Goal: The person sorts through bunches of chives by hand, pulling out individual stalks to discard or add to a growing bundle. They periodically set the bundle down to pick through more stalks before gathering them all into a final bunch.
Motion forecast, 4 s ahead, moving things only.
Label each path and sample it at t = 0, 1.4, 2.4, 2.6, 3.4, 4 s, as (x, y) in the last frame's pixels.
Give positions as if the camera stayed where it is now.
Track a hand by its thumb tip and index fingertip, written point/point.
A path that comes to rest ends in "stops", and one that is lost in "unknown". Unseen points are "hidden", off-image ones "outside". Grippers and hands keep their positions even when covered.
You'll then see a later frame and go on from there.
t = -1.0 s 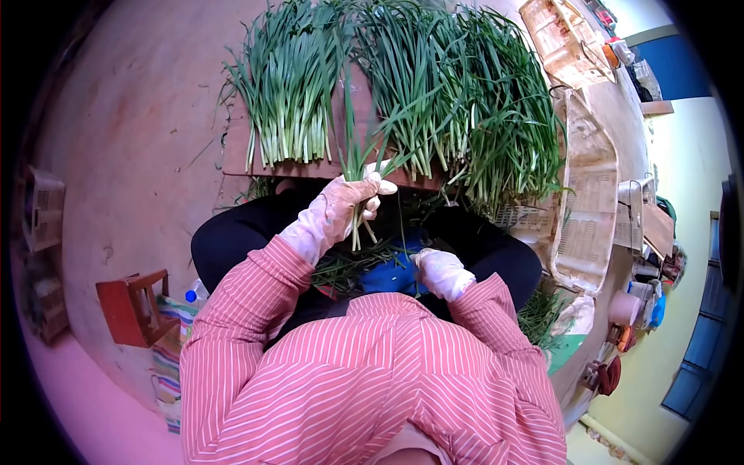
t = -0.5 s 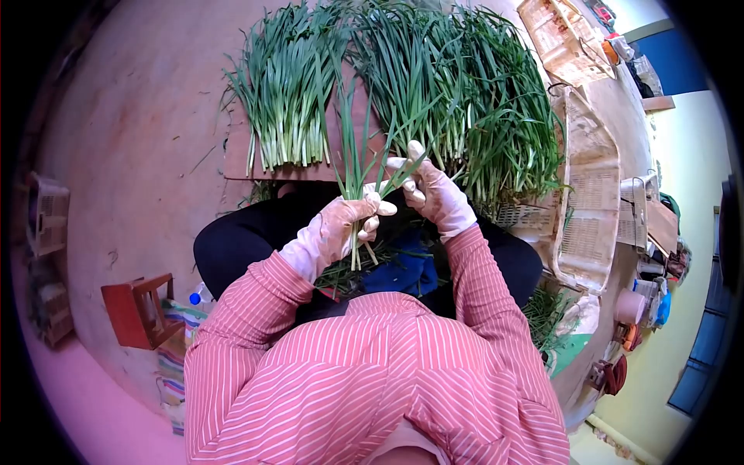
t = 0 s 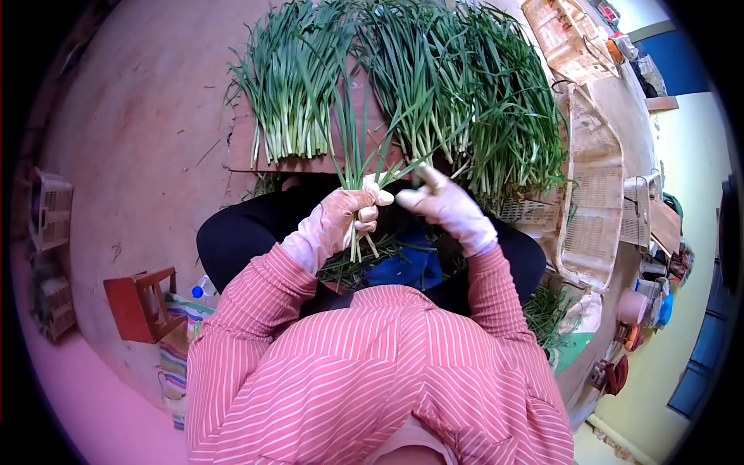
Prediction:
small bundle of green chives: (353, 177) (363, 158) (352, 151) (331, 131) (347, 142) (320, 130)
left hand: (377, 190)/(385, 201) (387, 163)/(398, 171) (380, 160)/(381, 166) (356, 137)/(361, 143) (374, 150)/(384, 148) (347, 140)/(355, 132)
right hand: (408, 189)/(410, 175) (382, 206)/(384, 210) (373, 204)/(381, 217) (395, 234)/(401, 242) (398, 176)/(417, 191) (384, 178)/(393, 175)

